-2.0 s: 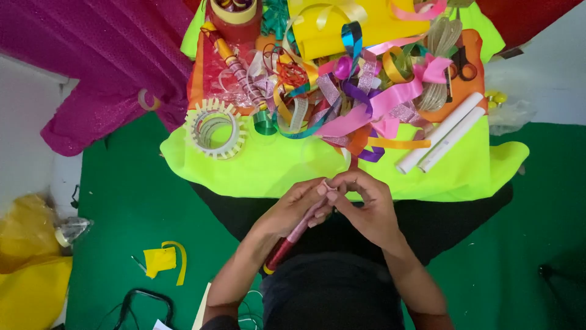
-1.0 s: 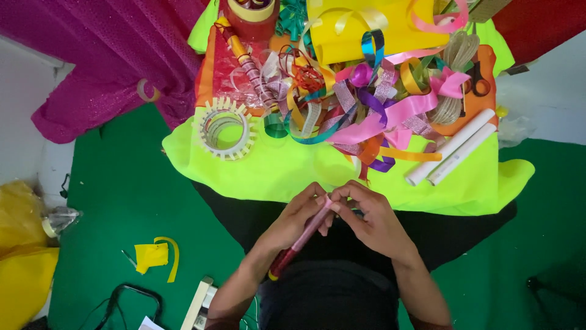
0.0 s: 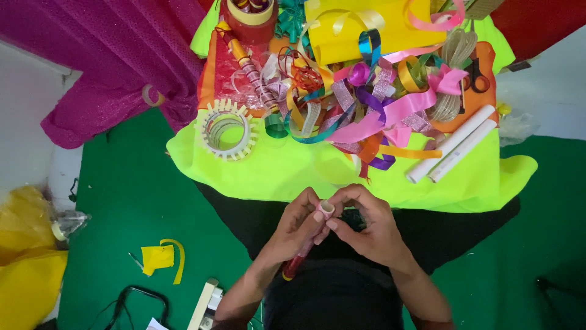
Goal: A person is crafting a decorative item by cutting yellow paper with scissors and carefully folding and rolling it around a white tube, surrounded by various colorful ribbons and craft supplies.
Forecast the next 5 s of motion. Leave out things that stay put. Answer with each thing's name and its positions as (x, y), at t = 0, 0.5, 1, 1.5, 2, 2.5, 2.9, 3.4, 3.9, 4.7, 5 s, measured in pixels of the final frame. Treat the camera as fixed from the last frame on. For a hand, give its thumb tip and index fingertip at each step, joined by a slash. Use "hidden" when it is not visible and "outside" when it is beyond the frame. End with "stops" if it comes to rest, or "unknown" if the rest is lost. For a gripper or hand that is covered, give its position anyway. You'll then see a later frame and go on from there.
red and pink wrapped tube with yellow tip: (306, 243) (262, 242) (238, 243) (243, 244) (260, 225) (286, 221) (290, 221) (294, 221) (295, 221) (298, 218) (303, 221)
left hand: (322, 211)/(322, 215) (269, 201)/(270, 205) (245, 202)/(245, 205) (249, 200)/(251, 206) (259, 191)/(257, 191) (282, 200)/(276, 197) (283, 201)/(277, 198) (291, 206)/(285, 200) (292, 208)/(286, 200) (294, 205)/(293, 201) (299, 201)/(298, 202)
right hand: (327, 221)/(330, 198) (272, 132)/(268, 127) (242, 113)/(248, 112) (241, 113)/(245, 115) (285, 195)/(279, 187) (293, 204)/(293, 197) (293, 207)/(294, 197) (300, 209)/(304, 201) (302, 212)/(304, 200) (306, 205)/(310, 198) (311, 200)/(310, 190)

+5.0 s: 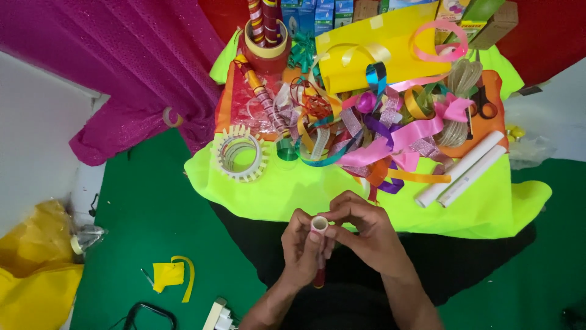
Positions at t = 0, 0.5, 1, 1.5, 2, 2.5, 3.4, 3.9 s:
red and pink wrapped tube with yellow tip: (320, 254) (325, 255) (329, 259) (327, 258) (330, 257) (329, 260) (330, 263) (331, 248)
left hand: (315, 234)/(314, 233) (320, 221)/(321, 224) (324, 221)/(330, 225) (318, 212)/(331, 216) (329, 219)/(333, 224) (328, 223)/(331, 227) (331, 221)/(333, 228) (334, 207)/(335, 210)
right hand: (327, 232)/(326, 222) (336, 223)/(330, 215) (335, 226)/(340, 220) (375, 201)/(359, 195) (334, 230)/(336, 216) (337, 229)/(340, 220) (341, 228)/(343, 222) (350, 227)/(356, 206)

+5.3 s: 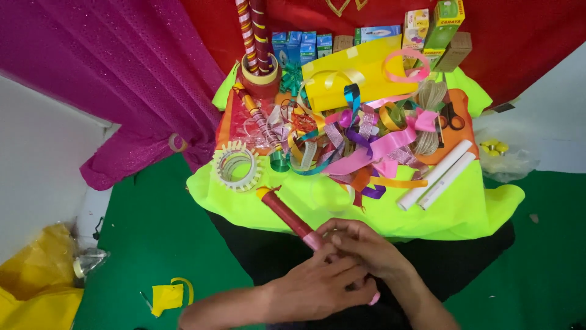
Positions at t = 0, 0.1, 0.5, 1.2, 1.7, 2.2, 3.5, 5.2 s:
red and pink wrapped tube with yellow tip: (314, 241) (318, 234) (312, 206) (290, 203) (251, 138) stops
pale pink sheer ribbon: hidden hidden hidden hidden hidden hidden (265, 123) (284, 31)
left hand: (355, 289)/(370, 284) (351, 288)/(367, 282) (296, 234)/(290, 217) (292, 209)/(289, 194) (253, 206)/(248, 190) (241, 215)/(236, 203) (250, 120)/(241, 130) (245, 112)/(235, 113)
right hand: (334, 239)/(322, 234) (329, 237)/(319, 229) (321, 222)/(315, 204) (291, 220)/(291, 199) (256, 151)/(265, 139) (253, 136)/(263, 131) (266, 140)/(262, 136) outside

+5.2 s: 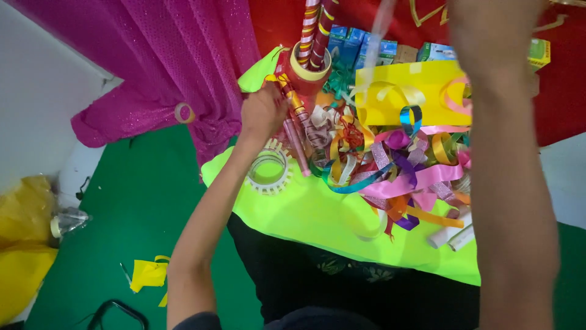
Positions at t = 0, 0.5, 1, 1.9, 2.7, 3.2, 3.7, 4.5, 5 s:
yellow paper sheet: (417, 93) (417, 93) (417, 93) (430, 100) (426, 94) (448, 95) (456, 60) (452, 164) (421, 241)
pale pink sheer ribbon: (380, 32) (357, 75) (406, 19) hidden hidden hidden hidden hidden hidden
left hand: (285, 102)/(273, 100) (308, 114)/(306, 114) (384, 19)/(384, 14) (373, 110)/(382, 93) (380, 95)/(387, 79) (349, 73)/(357, 68) (412, 103)/(386, 36) (420, 164)/(402, 125) (372, 215)/(381, 219)
right hand: outside (368, 77)/(369, 74) (416, 58)/(418, 43) (473, 141)/(466, 131) (446, 108)/(445, 100) (492, 93)/(489, 83) (502, 79)/(491, 72) (474, 167)/(462, 174) (481, 240)/(445, 240)

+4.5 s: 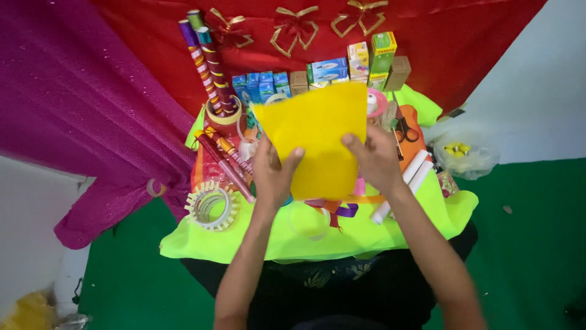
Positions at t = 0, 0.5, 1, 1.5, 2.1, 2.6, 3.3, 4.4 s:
yellow paper sheet: (316, 139) (315, 210) (304, 223) (303, 227) (303, 229) (299, 226) (296, 220) (291, 220)
left hand: (304, 148)/(286, 123) (288, 204)/(298, 203) (268, 213)/(281, 224) (270, 216)/(280, 218) (273, 216)/(282, 219) (272, 212)/(281, 217) (261, 208)/(272, 221) (252, 215)/(264, 221)
right hand: (347, 134)/(346, 143) (371, 190)/(354, 201) (349, 199)/(344, 202) (338, 192)/(334, 194) (337, 173)/(335, 174) (328, 180)/(325, 166) (324, 199)/(322, 210) (321, 205)/(322, 221)

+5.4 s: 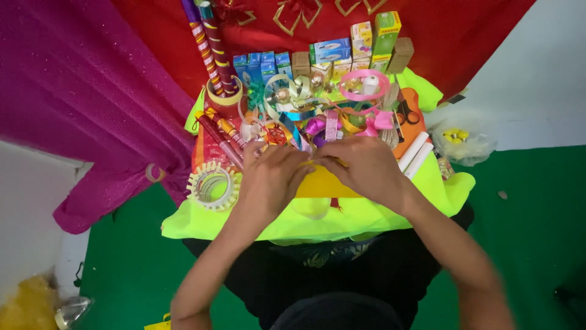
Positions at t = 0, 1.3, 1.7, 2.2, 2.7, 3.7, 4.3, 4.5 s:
yellow paper sheet: (316, 182) (307, 174) (301, 173) (290, 168) (309, 178) (441, 140) (416, 168) (384, 192)
left hand: (311, 165)/(307, 156) (282, 151)/(292, 153) (275, 153)/(284, 154) (283, 144)/(287, 149) (270, 161)/(268, 168) (332, 170)/(349, 160) (313, 76)/(316, 52) (323, 101)/(311, 49)
right hand: (323, 158)/(319, 160) (358, 148)/(360, 154) (373, 147)/(378, 149) (300, 142)/(304, 137) (325, 154)/(328, 159) (494, 132)/(497, 125) (462, 166)/(461, 159) (419, 181)/(417, 178)

